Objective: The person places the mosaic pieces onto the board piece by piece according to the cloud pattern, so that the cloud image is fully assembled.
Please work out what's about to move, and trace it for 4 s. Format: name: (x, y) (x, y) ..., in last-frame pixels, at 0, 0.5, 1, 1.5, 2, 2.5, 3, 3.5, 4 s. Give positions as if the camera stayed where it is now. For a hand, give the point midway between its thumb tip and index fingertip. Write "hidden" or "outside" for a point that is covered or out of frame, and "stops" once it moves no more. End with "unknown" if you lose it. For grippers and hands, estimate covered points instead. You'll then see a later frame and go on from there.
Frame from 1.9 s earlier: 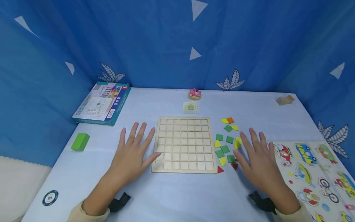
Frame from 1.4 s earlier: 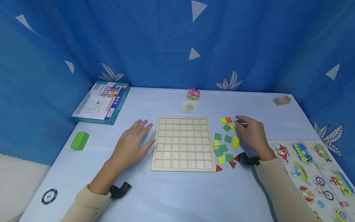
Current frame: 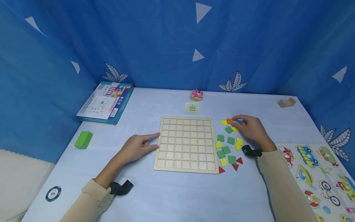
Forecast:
orange square tile: (230, 121) (228, 121) (216, 122) (199, 123) (188, 125) stops
right hand: (234, 122) (231, 122) (219, 123) (201, 124) (190, 126) (189, 127) (190, 128) (193, 126) (217, 114)

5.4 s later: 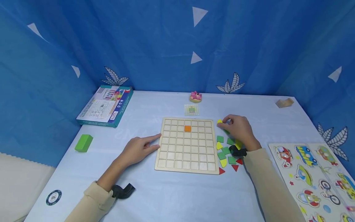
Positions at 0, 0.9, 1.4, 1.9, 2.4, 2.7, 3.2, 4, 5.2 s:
yellow quarter-circle tile: (220, 121) (220, 122) (218, 121) (208, 123) (200, 128) (196, 128) stops
right hand: (221, 124) (221, 124) (219, 124) (209, 126) (200, 131) (196, 132) (195, 132) (194, 131) (234, 125)

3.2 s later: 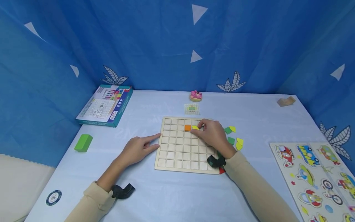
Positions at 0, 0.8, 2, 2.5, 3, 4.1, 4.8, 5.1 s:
yellow quarter-circle tile: (233, 129) (233, 129) (233, 129) (233, 129) (235, 125) (235, 123) (210, 131) (205, 134)
right hand: (195, 131) (194, 131) (234, 125) (235, 130) (236, 127) (236, 126) (210, 134) (205, 138)

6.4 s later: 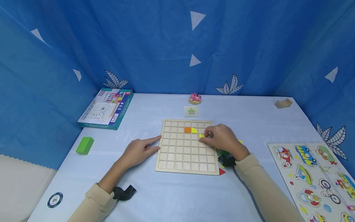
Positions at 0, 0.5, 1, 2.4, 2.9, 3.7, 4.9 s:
yellow quarter-circle tile: hidden hidden hidden (239, 142) (240, 141) (244, 143) (247, 146)
right hand: (203, 141) (203, 141) (213, 137) (243, 144) (244, 144) (246, 144) (246, 147)

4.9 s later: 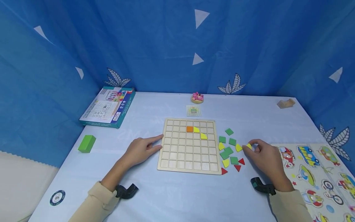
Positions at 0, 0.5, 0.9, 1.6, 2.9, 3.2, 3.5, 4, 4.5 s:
yellow quarter-circle tile: (249, 146) (227, 148) (211, 146) (206, 143) stops
right hand: (248, 147) (226, 149) (209, 147) (205, 145) (205, 145) (205, 145) (203, 145) (202, 145) (209, 139)

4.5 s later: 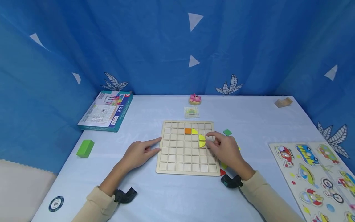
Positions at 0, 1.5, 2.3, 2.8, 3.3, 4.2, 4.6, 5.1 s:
yellow quarter-circle tile: hidden (237, 148) (237, 148) (237, 148) (237, 145) (211, 130) (197, 128) (185, 129)
right hand: (207, 140) (239, 148) (238, 149) (238, 149) (238, 148) (213, 132) (198, 131) (185, 131)

